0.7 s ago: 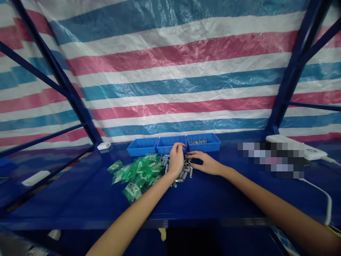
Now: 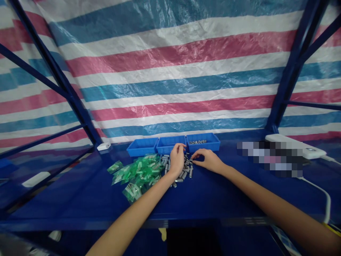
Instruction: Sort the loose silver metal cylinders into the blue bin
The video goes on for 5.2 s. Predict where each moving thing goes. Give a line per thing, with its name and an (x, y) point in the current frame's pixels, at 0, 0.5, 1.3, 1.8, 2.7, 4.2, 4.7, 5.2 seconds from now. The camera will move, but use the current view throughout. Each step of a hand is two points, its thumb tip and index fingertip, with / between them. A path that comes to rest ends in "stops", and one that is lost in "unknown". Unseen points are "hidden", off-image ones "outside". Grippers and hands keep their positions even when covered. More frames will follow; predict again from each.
small silver metal cylinder: hidden hidden (192, 156) (193, 153) (191, 148) hidden hidden hidden
small silver metal cylinder: hidden hidden hidden hidden hidden hidden (193, 156) (192, 148)
left hand: (181, 146)/(186, 148) (181, 146)/(186, 148) (185, 146)/(188, 148) (194, 150)/(192, 157) (187, 145)/(191, 152) (183, 145)/(188, 149) (188, 147)/(190, 152) (191, 146)/(191, 153)
right hand: (194, 161)/(192, 159) (194, 162)/(188, 159) (194, 157)/(191, 152) (194, 154)/(190, 144) (193, 149)/(192, 146) (195, 161)/(191, 159) (196, 159)/(193, 157) (194, 151)/(193, 144)

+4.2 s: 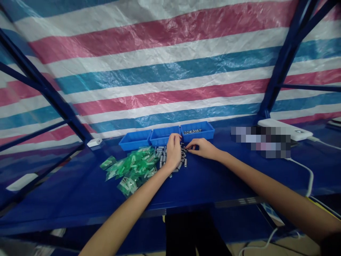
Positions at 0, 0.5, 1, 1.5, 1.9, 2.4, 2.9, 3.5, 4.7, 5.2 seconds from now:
small silver metal cylinder: hidden (187, 147) (186, 139) (187, 137) (190, 135) (197, 130) hidden hidden hidden hidden
left hand: (177, 136)/(182, 139) (181, 137)/(184, 143) (184, 137)/(185, 144) (186, 137)/(187, 146) (183, 136)/(185, 142) (192, 143)/(192, 146) (182, 137)/(184, 140) (182, 137)/(184, 138) (184, 139)/(186, 143) (184, 140)/(184, 146)
right hand: (189, 151)/(185, 150) (190, 149)/(187, 147) (187, 141)/(186, 135) (188, 139)/(187, 130) (190, 135)/(191, 130) (196, 128)/(193, 132) (191, 135)/(190, 124) (186, 154)/(183, 150) (190, 150)/(183, 147) (187, 146)/(183, 141)

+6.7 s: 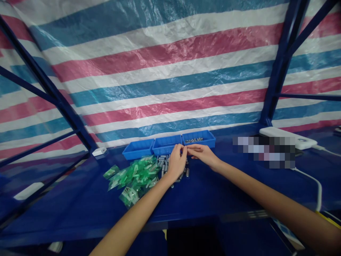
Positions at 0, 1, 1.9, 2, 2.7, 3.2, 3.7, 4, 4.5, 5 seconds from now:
small silver metal cylinder: (186, 147) (195, 140) hidden hidden hidden hidden hidden hidden hidden hidden
small silver metal cylinder: hidden hidden hidden hidden (186, 149) (188, 146) (190, 145) (190, 145) (189, 145) (193, 143)
left hand: (185, 147)/(186, 154) (188, 161)/(186, 161) (187, 159)/(189, 158) (188, 158)/(190, 156) (185, 148)/(185, 146) (188, 147)/(188, 150) (191, 149)/(190, 148) (191, 149)/(190, 148) (188, 147)/(189, 146) (190, 161)/(190, 158)
right hand: (188, 150)/(185, 147) (196, 141)/(195, 136) (192, 149)/(189, 148) (192, 149)/(189, 148) (187, 155)/(185, 149) (190, 149)/(187, 143) (191, 145)/(188, 146) (191, 145)/(189, 145) (190, 146)/(188, 145) (193, 144)/(192, 143)

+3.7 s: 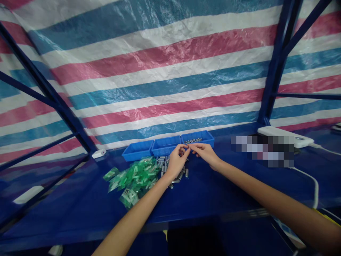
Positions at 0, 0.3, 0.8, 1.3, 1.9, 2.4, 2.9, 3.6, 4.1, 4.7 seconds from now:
small silver metal cylinder: (189, 146) (189, 146) (188, 146) (192, 143) (193, 140) hidden hidden hidden hidden hidden
small silver metal cylinder: hidden hidden hidden hidden hidden hidden (189, 151) (186, 145) (186, 145) (191, 148)
left hand: (190, 149)/(189, 149) (190, 150)/(189, 149) (187, 147)/(188, 147) (189, 161)/(189, 158) (190, 162)/(192, 159) (191, 162)/(188, 163) (190, 151)/(190, 154) (186, 146)/(187, 149) (185, 145)/(187, 148) (190, 151)/(189, 152)
right hand: (190, 146)/(187, 146) (190, 146)/(188, 146) (189, 147)/(187, 145) (192, 144)/(191, 144) (194, 142)/(193, 134) (193, 151)/(190, 149) (187, 160)/(184, 153) (186, 153)/(185, 145) (188, 148)/(186, 144) (192, 146)/(188, 148)

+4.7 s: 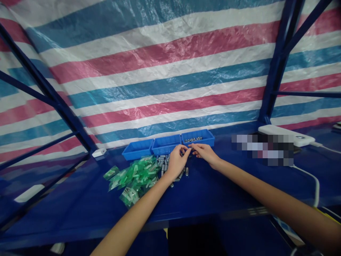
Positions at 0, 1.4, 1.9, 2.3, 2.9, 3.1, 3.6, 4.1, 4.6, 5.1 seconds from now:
small silver metal cylinder: hidden hidden hidden (189, 150) (187, 146) (188, 146) (190, 146) (192, 143) (195, 141) hidden
left hand: (190, 149)/(189, 151) (190, 159)/(188, 159) (190, 159)/(188, 158) (189, 153)/(188, 152) (187, 147)/(187, 148) (188, 147)/(187, 148) (190, 149)/(188, 150) (186, 156)/(186, 153) (185, 158)/(186, 155) (185, 159)/(186, 156)
right hand: (192, 145)/(188, 147) (191, 156)/(186, 155) (192, 158)/(186, 155) (190, 153)/(187, 150) (188, 150)/(184, 145) (189, 149)/(185, 143) (190, 146)/(187, 146) (191, 143)/(192, 148) (194, 141)/(195, 142) (193, 144)/(190, 141)

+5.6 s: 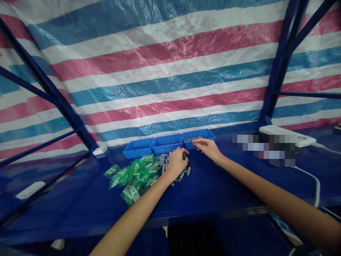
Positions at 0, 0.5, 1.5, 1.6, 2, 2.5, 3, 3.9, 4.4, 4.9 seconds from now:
small silver metal cylinder: hidden hidden hidden hidden (188, 146) (189, 145) (188, 148) (194, 141) hidden hidden
left hand: (185, 158)/(189, 155) (185, 157)/(189, 154) (186, 156)/(189, 156) (187, 154)/(189, 154) (187, 146)/(189, 146) (188, 146)/(189, 147) (188, 149)/(188, 149) (186, 158)/(186, 158) stops
right hand: (194, 144)/(192, 143) (194, 144)/(192, 143) (193, 147)/(190, 146) (192, 147)/(190, 147) (189, 149)/(187, 149) (190, 145)/(188, 146) (188, 148)/(188, 147) (194, 142)/(194, 141) (194, 142)/(192, 138) (193, 147)/(190, 146)

